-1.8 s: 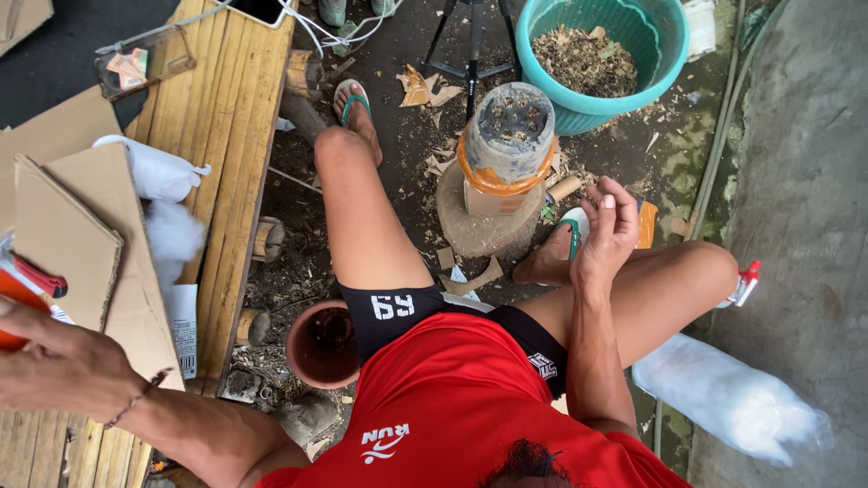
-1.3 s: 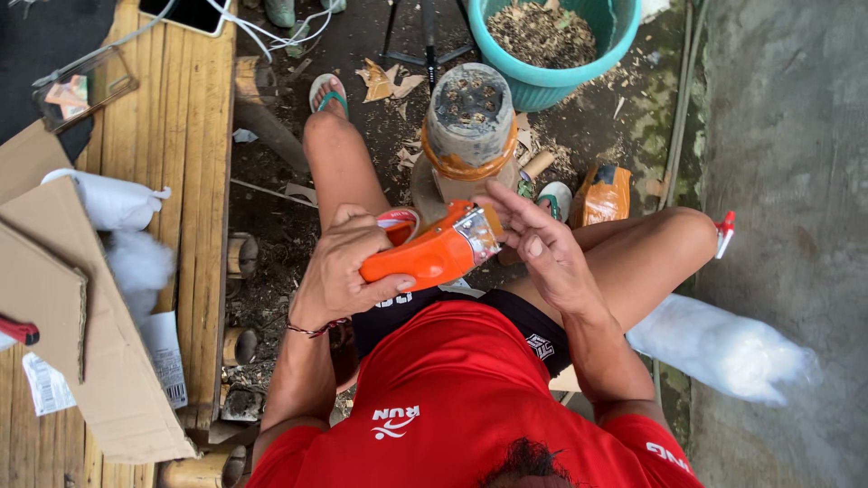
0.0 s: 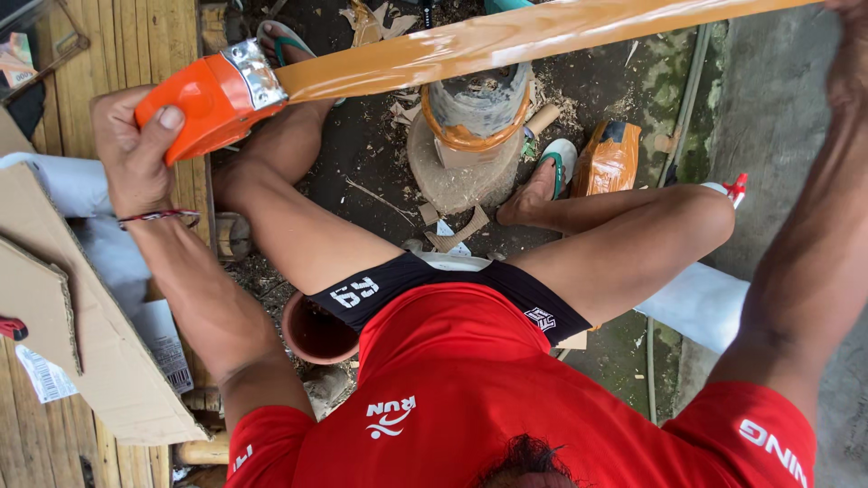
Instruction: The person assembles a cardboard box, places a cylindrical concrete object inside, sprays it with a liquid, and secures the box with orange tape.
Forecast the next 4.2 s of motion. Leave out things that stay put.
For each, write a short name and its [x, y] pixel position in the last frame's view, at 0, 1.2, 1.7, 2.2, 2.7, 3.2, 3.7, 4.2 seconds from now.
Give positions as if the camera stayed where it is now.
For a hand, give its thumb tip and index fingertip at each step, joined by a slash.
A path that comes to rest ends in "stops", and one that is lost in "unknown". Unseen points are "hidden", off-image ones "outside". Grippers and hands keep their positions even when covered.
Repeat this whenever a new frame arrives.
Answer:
orange tape dispenser: [210, 102] [397, 149] [397, 149] [394, 148] [388, 136] [396, 120] [381, 145] [406, 124]
taped cardboard box with grey pot: [475, 111] [506, 98] [515, 103] [506, 106] [463, 38] outside [178, 58] [329, 69]
left hand: [171, 116]/[176, 133] [384, 136]/[392, 150] [383, 135]/[393, 148] [379, 136]/[388, 149] [378, 127]/[382, 147] [387, 114]/[387, 134] [382, 141]/[369, 158] [412, 119]/[382, 118]
right hand: outside [506, 127]/[505, 125] [508, 140]/[529, 131] [506, 154]/[494, 146] [531, 104]/[519, 61] [422, 124]/[395, 72] [423, 134]/[408, 92] [449, 180]/[430, 120]

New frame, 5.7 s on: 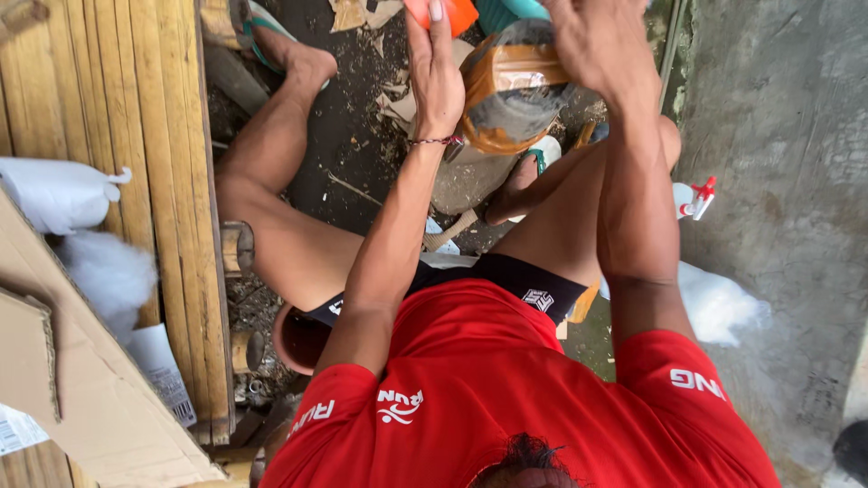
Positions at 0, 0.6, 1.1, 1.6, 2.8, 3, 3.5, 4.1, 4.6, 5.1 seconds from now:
orange tape dispenser: [448, 14] [448, 30] [448, 44] [395, 131] [416, 40] [432, 38] [397, 38] [492, 170] [321, 46] [354, 76]
taped cardboard box with grey pot: [515, 88] [538, 91] [518, 106] [530, 112] [595, 115] [587, 114] [595, 107] stops
left hand: [433, 19]/outside [446, 56]/[459, 39] [456, 72]/[462, 58] [403, 138]/[405, 123] [411, 61]/[444, 50] [425, 59]/[459, 48] [380, 71]/[389, 54] [459, 213]/[424, 182] [283, 65]/[289, 48] [329, 77]/[325, 76]
right hand: outside/[541, 6] [587, 60]/[519, 33] [543, 79]/[501, 69] [558, 99]/[508, 95] [519, 191]/[584, 83] [501, 181]/[575, 80] [574, 143]/[612, 74] [588, 140]/[560, 122] [833, 76]/[809, 75] [696, 128]/[701, 130]

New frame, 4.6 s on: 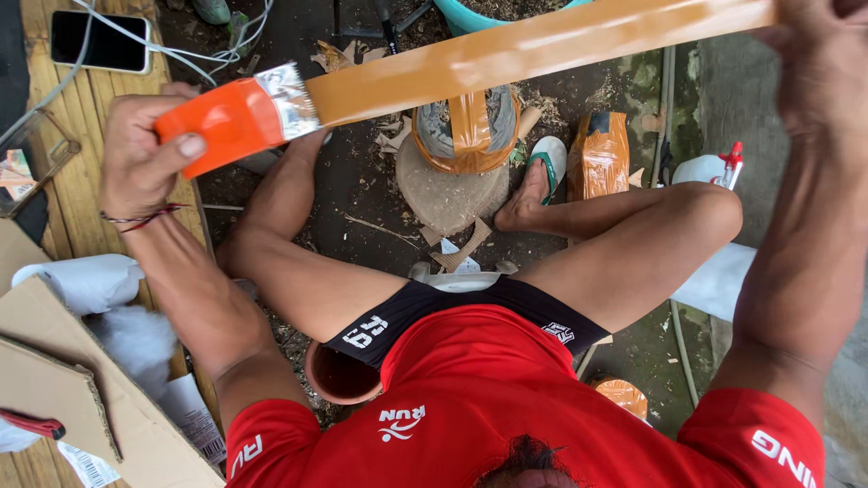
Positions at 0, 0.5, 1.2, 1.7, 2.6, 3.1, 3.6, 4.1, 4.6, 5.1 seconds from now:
orange tape dispenser: [237, 119] [312, 129] [366, 165] [367, 167] [405, 146] [401, 146] [415, 131] [224, 165] [96, 191] [102, 209]
taped cardboard box with grey pot: [465, 125] [465, 125] [493, 132] [526, 131] [352, 67] [429, 86] [471, 91] [470, 95] stops
left hand: [199, 145]/[216, 127] [287, 135]/[290, 134] [349, 152]/[374, 136] [351, 155]/[373, 139] [389, 148]/[388, 160] [400, 143]/[377, 161] [417, 136]/[390, 140] [231, 192]/[224, 188] [133, 210]/[92, 204] [360, 183]/[344, 171]
right hand: [783, 6]/[758, 11] [682, 91]/[688, 92] [490, 156]/[502, 143] [515, 176]/[498, 143] [428, 133]/[407, 81] [445, 177]/[430, 129] [446, 183]/[436, 143] [424, 190]/[419, 139] [396, 221]/[409, 199] [430, 107]/[475, 11]

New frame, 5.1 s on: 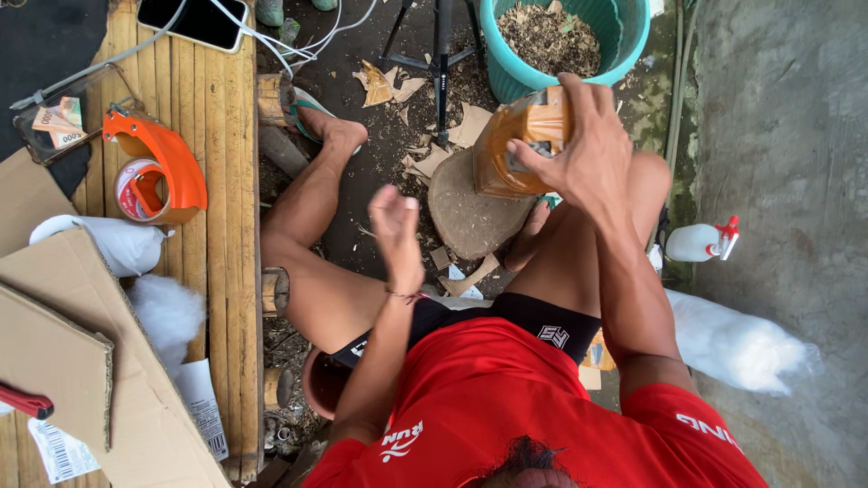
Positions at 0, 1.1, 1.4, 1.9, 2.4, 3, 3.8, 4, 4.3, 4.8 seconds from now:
taped cardboard box with grey pot: [526, 144] [472, 160] [494, 148] [520, 163] [532, 178] [525, 186] [511, 157] [485, 148] [470, 153] [479, 144]
left hand: [412, 201]/[396, 187] [477, 169]/[423, 155] [536, 195]/[463, 142] [498, 178]/[497, 155] [527, 235]/[499, 164] [520, 227]/[499, 172] [506, 206]/[486, 176] [499, 190]/[464, 174] [490, 176]/[447, 172] [514, 184]/[497, 143]
right hand: [514, 144]/[571, 73] [558, 217]/[569, 179] [523, 235]/[584, 168] [505, 230]/[586, 174] [543, 238]/[539, 194] [540, 226]/[536, 194] [512, 208]/[575, 169] [501, 202]/[558, 152] [485, 206]/[529, 141] [514, 189]/[525, 119]

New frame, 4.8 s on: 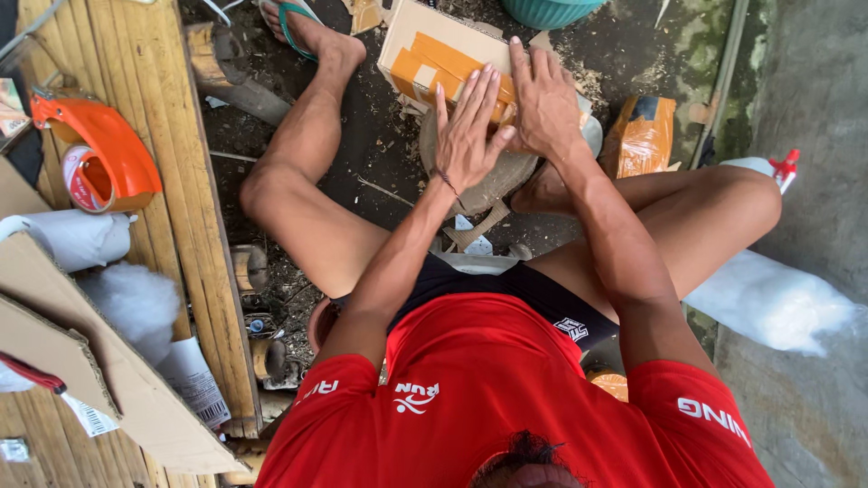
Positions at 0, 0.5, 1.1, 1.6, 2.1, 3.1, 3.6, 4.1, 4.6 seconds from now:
orange tape dispenser: [99, 153] [99, 153] [93, 133] [369, 133] [442, 156] [429, 121] [432, 119] [425, 146] [421, 144]
left hand: [506, 126]/[487, 73] [376, 79]/[336, 38] [142, 144]/[88, 153] [363, 175]/[354, 161] [436, 185]/[424, 178] [427, 134]/[429, 134] [427, 131]/[432, 138] [420, 158]/[421, 163] [413, 146]/[422, 149]
right hand: [512, 128]/[521, 38] [492, 147]/[519, 28] [506, 134]/[535, 25] [483, 76]/[468, 57] [485, 112]/[474, 110] [478, 32]/[491, 26] [471, 138]/[482, 30] [470, 132]/[458, 44] [462, 125]/[443, 77]

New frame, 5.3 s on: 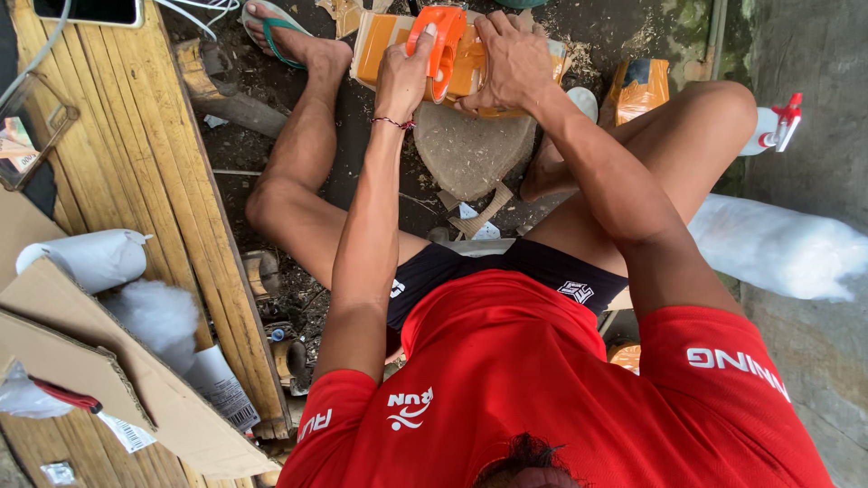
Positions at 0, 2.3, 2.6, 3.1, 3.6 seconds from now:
orange tape dispenser: [439, 49] [438, 113] [430, 104] [452, 37] [457, 16]
taped cardboard box with grey pot: [464, 62] [456, 47] [457, 78] [464, 42] [469, 39]
left hand: [430, 25]/[433, 59] [436, 118]/[439, 133] [419, 96]/[418, 122] outside/[447, 28] outside
right hand: [465, 109]/[481, 18] [469, 75]/[482, 15] [476, 65]/[477, 29] [465, 105]/outside [467, 78]/outside

